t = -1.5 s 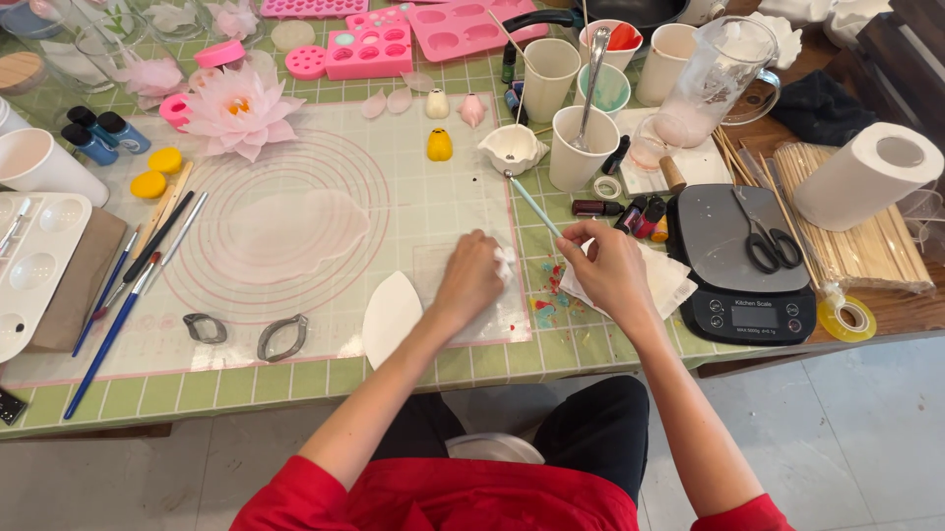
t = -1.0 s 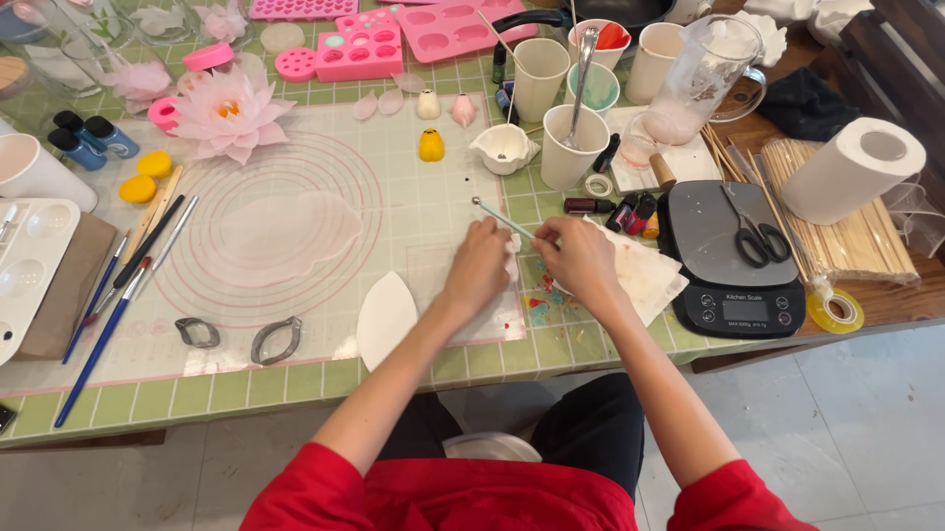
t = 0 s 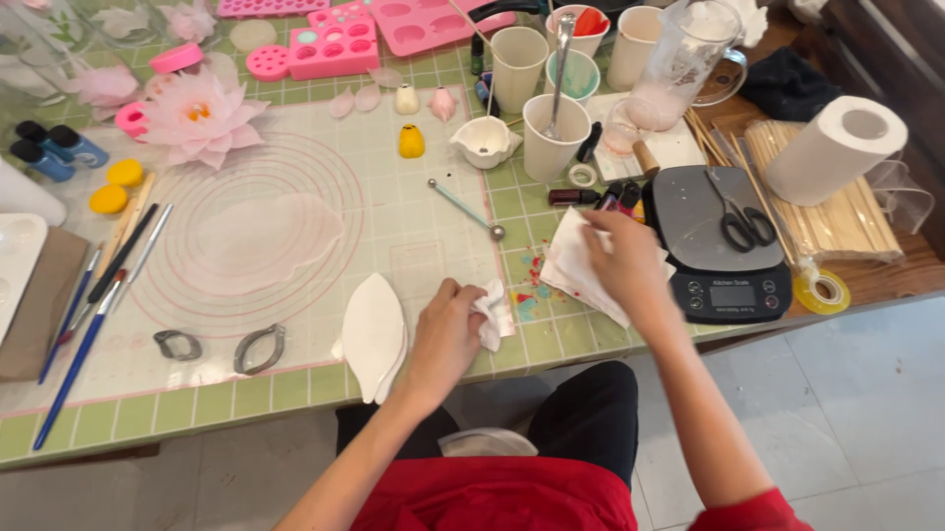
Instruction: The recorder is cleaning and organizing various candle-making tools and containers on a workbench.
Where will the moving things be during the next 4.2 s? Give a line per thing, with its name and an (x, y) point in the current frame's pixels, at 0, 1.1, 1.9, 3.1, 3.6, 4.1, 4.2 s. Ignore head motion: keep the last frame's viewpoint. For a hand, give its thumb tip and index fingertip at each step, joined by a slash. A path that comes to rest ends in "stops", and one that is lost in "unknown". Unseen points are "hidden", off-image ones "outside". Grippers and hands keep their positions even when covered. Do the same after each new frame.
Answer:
crumpled white tissue: (493, 313) (512, 303) (511, 302) (505, 284) (550, 242) (569, 242) (571, 255)
stack of stained white paper towels: (588, 265) (602, 267) (598, 267) (655, 252) (593, 417) (557, 399) (556, 398)
left hand: (477, 315)/(484, 296) (497, 318)/(509, 288) (499, 315)/(507, 287) (494, 287)/(499, 263) (531, 251)/(541, 231) (546, 248)/(567, 239) (548, 259)/(571, 248)
right hand: (585, 229)/(586, 213) (611, 259)/(624, 248) (595, 270)/(600, 241) (669, 259)/(652, 250) (613, 419)/(594, 411) (572, 403)/(555, 387) (570, 401)/(554, 385)

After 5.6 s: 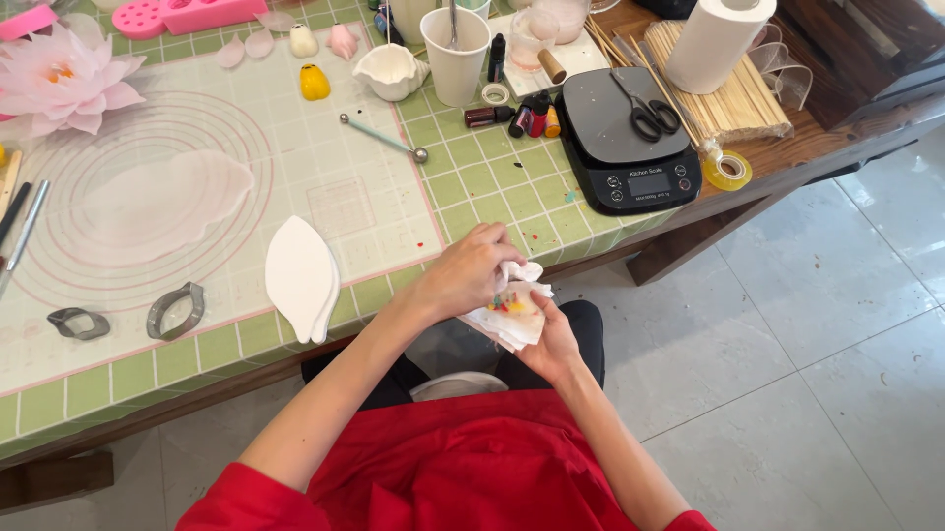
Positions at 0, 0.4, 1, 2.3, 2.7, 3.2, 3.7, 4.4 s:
crumpled white tissue: (518, 273) (460, 180) (490, 213) (507, 153) (553, 231) (556, 196) (590, 222) (489, 145)
stack of stained white paper towels: (509, 316) (505, 318) (504, 317) (518, 318) (528, 314) (535, 311) (554, 304) (550, 306)
colorful wax crumbs: (506, 304) (503, 307) (502, 308) (514, 309) (526, 303) (535, 302) (556, 296) (552, 296)
left hand: (499, 271)/(523, 264) (449, 189)/(458, 169) (472, 221)/(491, 202) (491, 155)/(494, 147) (536, 227)/(547, 223) (544, 202)/(552, 194) (568, 220)/(579, 219) (473, 148)/(480, 139)
right hand: (535, 293)/(504, 286) (537, 296)/(503, 295) (536, 295)/(501, 294) (548, 299)/(516, 296) (561, 293)/(527, 291) (566, 292)/(532, 289) (583, 283)/(549, 284) (581, 283)/(547, 284)

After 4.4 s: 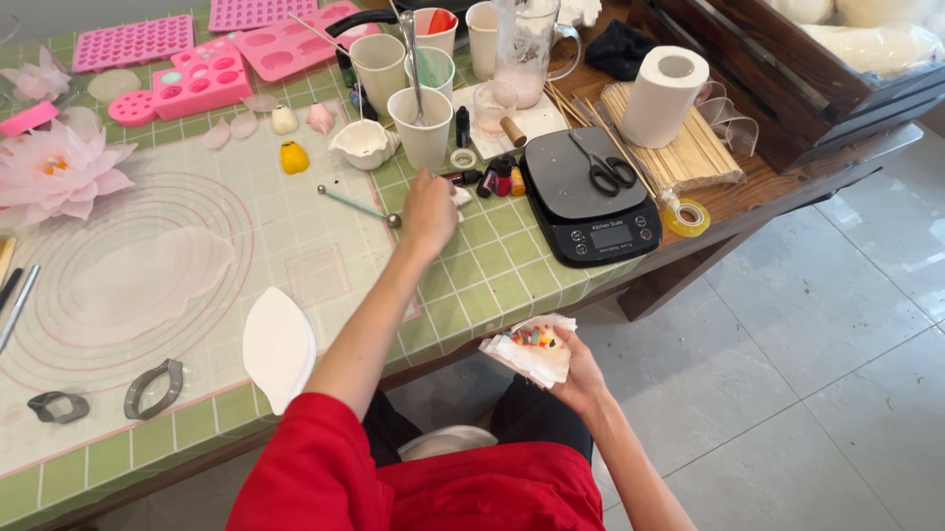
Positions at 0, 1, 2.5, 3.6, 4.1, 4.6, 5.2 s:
crumpled white tissue: (459, 198) (503, 238) (520, 291) (388, 264) (409, 301) (492, 343) (494, 373)
stack of stained white paper towels: (530, 350) (527, 349) (519, 359) (483, 378) (482, 379) (503, 385) (498, 366)
colorful wax crumbs: (534, 338) (531, 337) (518, 345) (486, 363) (486, 361) hidden hidden
left hand: (444, 202)/(451, 193) (484, 246)/(501, 238) (496, 307)/(511, 296) (369, 267)/(377, 259) (392, 307)/(394, 294) (477, 357)/(478, 339) (482, 396)/(491, 377)
right hand: (559, 326)/(527, 328) (554, 327)/(524, 329) (541, 335)/(511, 334) (509, 349)/(481, 352) (509, 349)/(482, 351) (509, 352)/(484, 351) (504, 360)/(485, 360)

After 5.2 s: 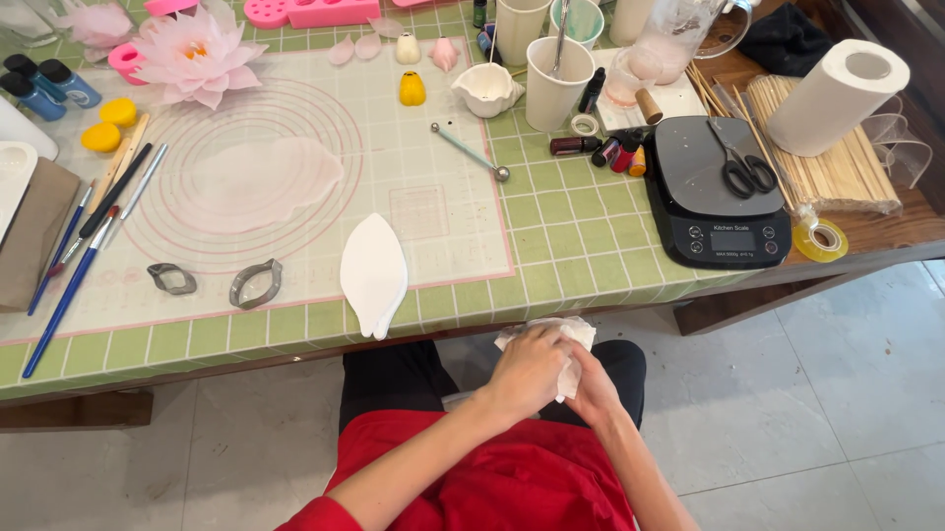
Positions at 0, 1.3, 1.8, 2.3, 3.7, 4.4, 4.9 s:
crumpled white tissue: (570, 348) (543, 352) (572, 338) (565, 347) (552, 349) (554, 347) (575, 343)
stack of stained white paper towels: (561, 342) (536, 358) (559, 356) (561, 357) (542, 351) (542, 351) (570, 355)
left hand: (553, 367)/(566, 351) (448, 239)/(449, 233) (545, 363)/(545, 358) (534, 363)/(539, 354) (487, 217)/(481, 215) (485, 227)/(485, 227) (554, 352)/(557, 340)

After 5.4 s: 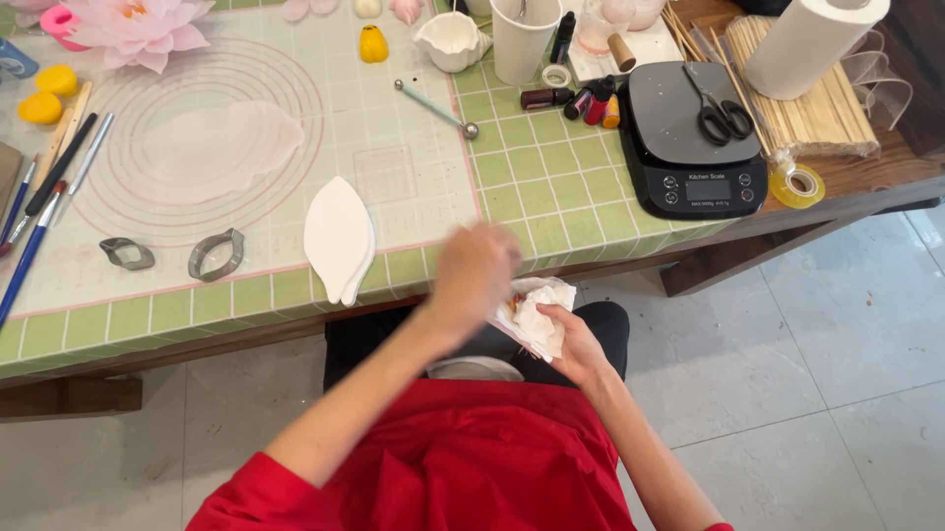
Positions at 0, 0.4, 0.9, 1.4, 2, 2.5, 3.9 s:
crumpled white tissue: (540, 313) (528, 309) (529, 309) (552, 297) (558, 300) (553, 315) (543, 139)
stack of stained white paper towels: (533, 317) (518, 312) (517, 312) (538, 305) (550, 320) (540, 321) (534, 143)
colorful wax crumbs: (515, 302) (505, 294) (505, 296) hidden hidden (527, 313) (517, 131)
left hand: (507, 264)/(511, 268) (461, 219)/(448, 217) (452, 223)/(447, 218) (536, 313)/(538, 300) (531, 321)/(528, 318) (522, 230)/(523, 225) (408, 70)/(410, 69)
right hand: (542, 307)/(524, 300) (534, 301)/(518, 295) (531, 301)/(517, 294) (545, 302)/(526, 297) (548, 310)/(536, 306) (551, 321)/(538, 314) (549, 137)/(532, 132)

